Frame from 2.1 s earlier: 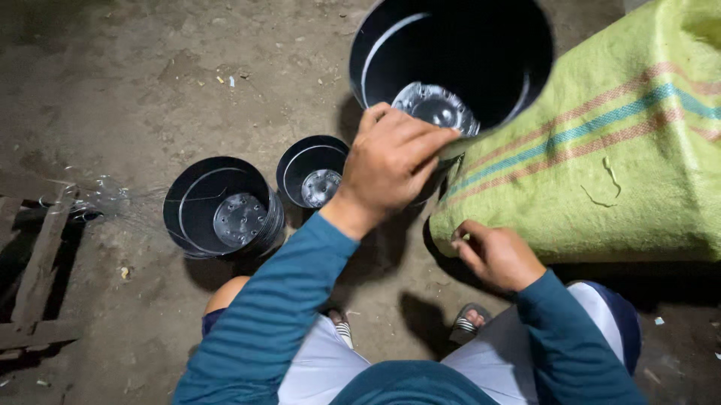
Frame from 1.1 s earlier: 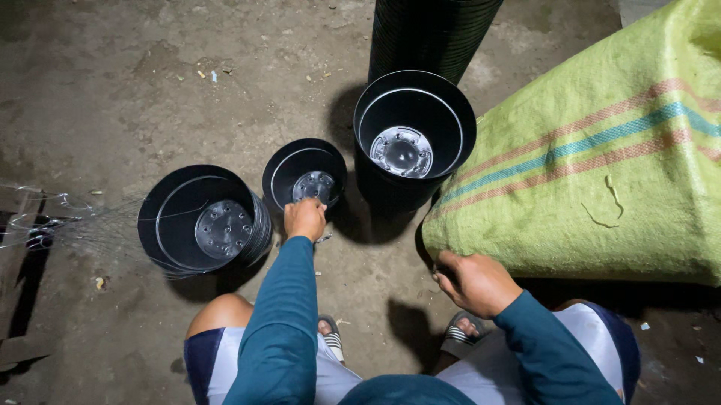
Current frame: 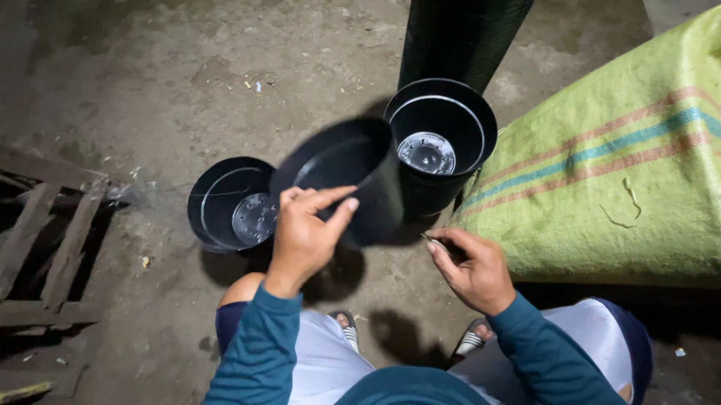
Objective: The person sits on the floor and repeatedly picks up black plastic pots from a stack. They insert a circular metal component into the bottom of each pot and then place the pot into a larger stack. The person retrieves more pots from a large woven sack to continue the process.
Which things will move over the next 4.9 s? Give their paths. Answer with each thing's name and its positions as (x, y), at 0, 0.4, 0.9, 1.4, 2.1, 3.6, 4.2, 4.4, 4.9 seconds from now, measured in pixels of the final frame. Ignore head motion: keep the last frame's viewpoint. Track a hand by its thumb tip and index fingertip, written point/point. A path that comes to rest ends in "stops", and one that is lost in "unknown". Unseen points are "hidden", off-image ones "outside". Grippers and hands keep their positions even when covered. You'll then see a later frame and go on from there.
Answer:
black plastic pot: (340, 182) (383, 251) (387, 257) (375, 246) (352, 222) (364, 259) (350, 252) stops
small pointed metal hand tool: (437, 244) (418, 253) (419, 256) (413, 267) (451, 240) (396, 276) (400, 280) (400, 282) (458, 242)
left hand: (353, 208)/(351, 196) (391, 254)/(392, 239) (395, 256)/(395, 243) (402, 270)/(402, 257) (384, 259)/(379, 249) (376, 271)/(377, 261) (383, 283)/(388, 267) (386, 287)/(389, 273) (376, 288)/(379, 272)
right hand: (432, 247)/(434, 235) (409, 255)/(412, 243) (413, 259)/(415, 247) (403, 267)/(411, 259) (443, 239)/(443, 235) (390, 280)/(391, 267) (391, 282)/(400, 274) (391, 283)/(399, 275) (450, 245)/(452, 250)

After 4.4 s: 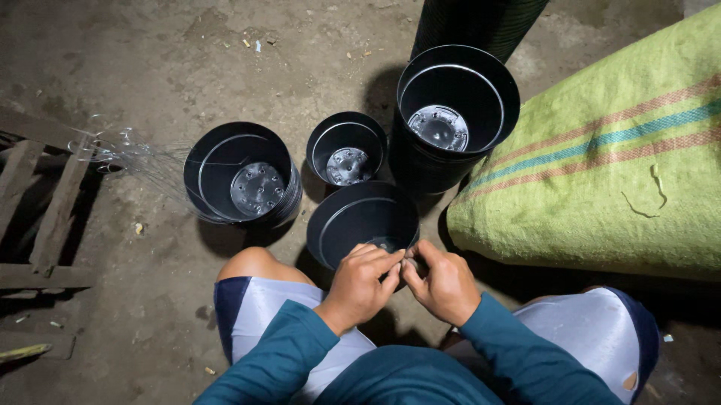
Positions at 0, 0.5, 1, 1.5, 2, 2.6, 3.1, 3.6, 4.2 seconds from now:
black plastic pot: (363, 230) (364, 233) (428, 253) (449, 262) (385, 262) (379, 263) (371, 255) (369, 255) (403, 143)
small pointed metal hand tool: (412, 262) (475, 224) (495, 203) (497, 186) (442, 235) (410, 262) (410, 265) (409, 267) (561, 211)
left hand: (398, 267)/(402, 253) (389, 268)/(393, 251) (437, 347)/(441, 304) (415, 333)/(430, 325) (386, 261)/(386, 258) (387, 258)/(389, 251) (391, 264)/(393, 254) (400, 278)/(399, 263) (412, 227)/(420, 211)
right hand: (403, 263)/(411, 256) (466, 227)/(467, 232) (479, 215)/(506, 213) (480, 200)/(496, 206) (440, 242)/(441, 231) (405, 267)/(408, 257) (405, 271)/(409, 261) (403, 273)/(412, 265) (556, 210)/(554, 205)

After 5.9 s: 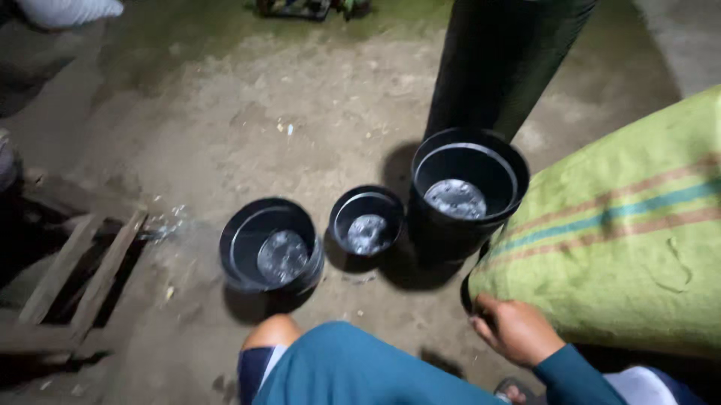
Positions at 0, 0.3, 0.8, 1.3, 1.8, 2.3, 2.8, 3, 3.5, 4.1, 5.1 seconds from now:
black plastic pot: (366, 220) (366, 220) (358, 208) (356, 206) (341, 203) (356, 184) (397, 288) (402, 299) (396, 287) (391, 287) (443, 278)
small pointed metal hand tool: hidden hidden hidden hidden hidden (454, 290) (433, 290) (428, 292) (428, 296) (452, 307) (524, 257)
left hand: outside (575, 399)/(550, 374) (383, 248)/(373, 238) (374, 239)/(370, 241) (361, 210)/(360, 211) (346, 173)/(341, 168) (392, 277)/(391, 269) (403, 288)/(403, 278) (410, 294)/(412, 287) (405, 295)/(404, 287) (396, 350)/(406, 334)
right hand: (470, 319)/(474, 305) (477, 315)/(481, 291) (471, 315)/(475, 303) (465, 318)/(469, 308) (457, 320)/(464, 310) (447, 295)/(449, 285) (427, 293)/(429, 281) (423, 295)/(426, 284) (424, 301)/(428, 289) (453, 314)/(446, 301) (503, 272)/(511, 270)

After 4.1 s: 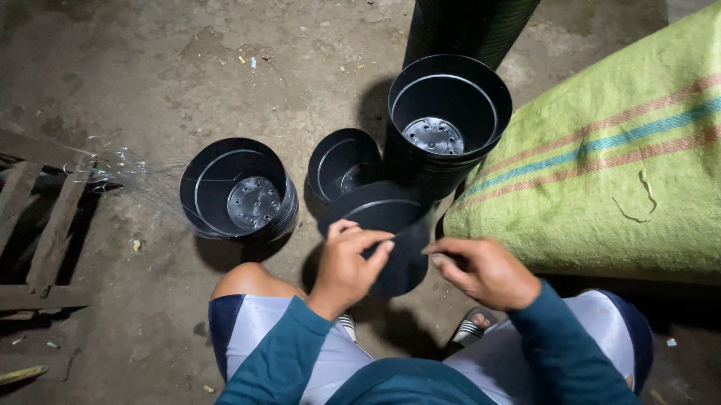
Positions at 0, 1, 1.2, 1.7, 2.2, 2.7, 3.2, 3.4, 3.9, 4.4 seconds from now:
black plastic pot: (377, 236) (429, 226) (426, 234) (373, 251) (371, 254) (355, 257) (359, 255) (365, 237) (356, 224) (424, 260)
small pointed metal hand tool: (439, 258) (512, 207) (508, 206) (416, 258) (405, 262) (405, 269) (408, 267) (418, 267) (500, 212) (485, 214)
left hand: (392, 247)/(391, 239) (384, 299)/(393, 284) (379, 301)/(387, 291) (382, 256)/(381, 245) (384, 262)/(385, 251) (389, 274)/(392, 260) (393, 279)/(395, 264) (396, 285)/(400, 270) (388, 285)/(394, 267) (429, 344)/(436, 306)
right hand: (440, 264)/(434, 252) (491, 223)/(499, 221) (487, 217)/(495, 216) (412, 260)/(414, 248) (401, 266)/(403, 255) (399, 272)/(406, 263) (401, 276)/(408, 265) (416, 282)/(419, 269) (497, 223)/(488, 225) (469, 223)/(466, 219)

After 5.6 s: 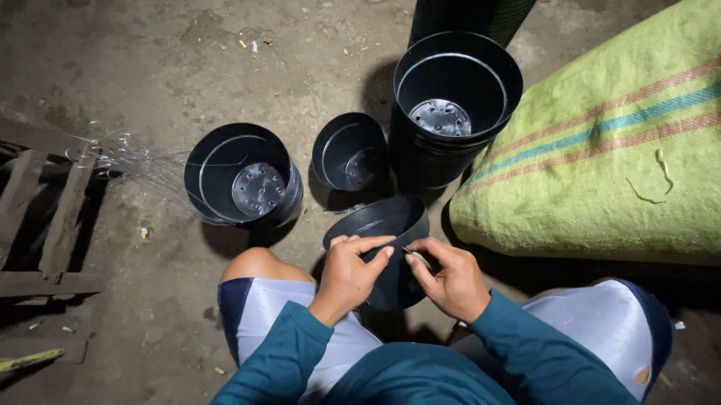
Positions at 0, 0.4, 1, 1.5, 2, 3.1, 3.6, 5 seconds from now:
black plastic pot: (381, 247) (376, 244) (367, 237) (381, 141) (455, 85) stops
black plastic pot: (349, 152) (349, 152) (349, 152) (349, 152) (349, 152) (382, 226) (384, 237) (362, 207)
small pointed metal hand tool: (417, 258) (413, 256) (411, 259) (514, 230) (479, 234) (428, 224) (417, 234) (467, 215)
left hand: (391, 252)/(392, 241) (390, 255)/(392, 244) (397, 267)/(399, 255) (398, 220)/(411, 201) (390, 79)/(386, 57) (375, 202)/(373, 197) (392, 226)/(394, 216) (388, 231)/(388, 220)
right hand: (411, 259)/(412, 248) (406, 259)/(408, 249) (403, 265)/(411, 255) (506, 237)/(501, 230) (471, 237)/(475, 229) (425, 229)/(425, 217) (409, 236)/(411, 225) (445, 219)/(447, 224)

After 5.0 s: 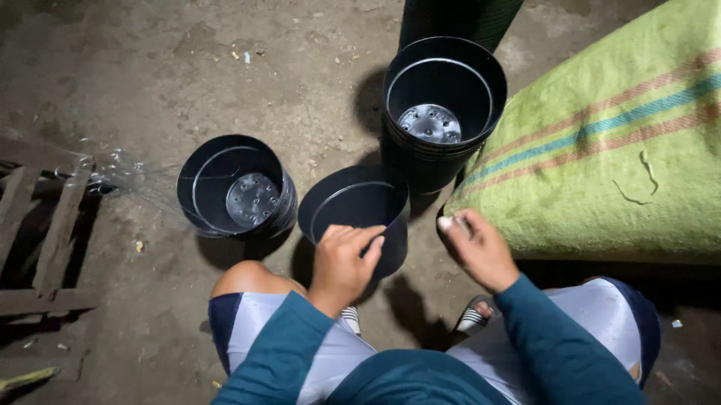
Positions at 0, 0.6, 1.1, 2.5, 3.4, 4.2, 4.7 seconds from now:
black plastic pot: (355, 218) (408, 232) (388, 240) (349, 250) (361, 246) (450, 251) (447, 251)
small pointed metal hand tool: (460, 224) (490, 213) (479, 202) (395, 272) (484, 227) (506, 184) (498, 183)
left hand: (381, 242)/(381, 231) (374, 304)/(381, 289) (380, 278)/(384, 267) (385, 277)/(388, 264) (392, 293)/(397, 273) (413, 328)/(425, 306) (410, 317)/(415, 304)
right hand: (438, 228)/(440, 233) (475, 229)/(475, 220) (464, 207)/(464, 198) (388, 274)/(396, 265) (468, 235)/(476, 243) (491, 201)/(494, 201) (481, 198)/(490, 198)

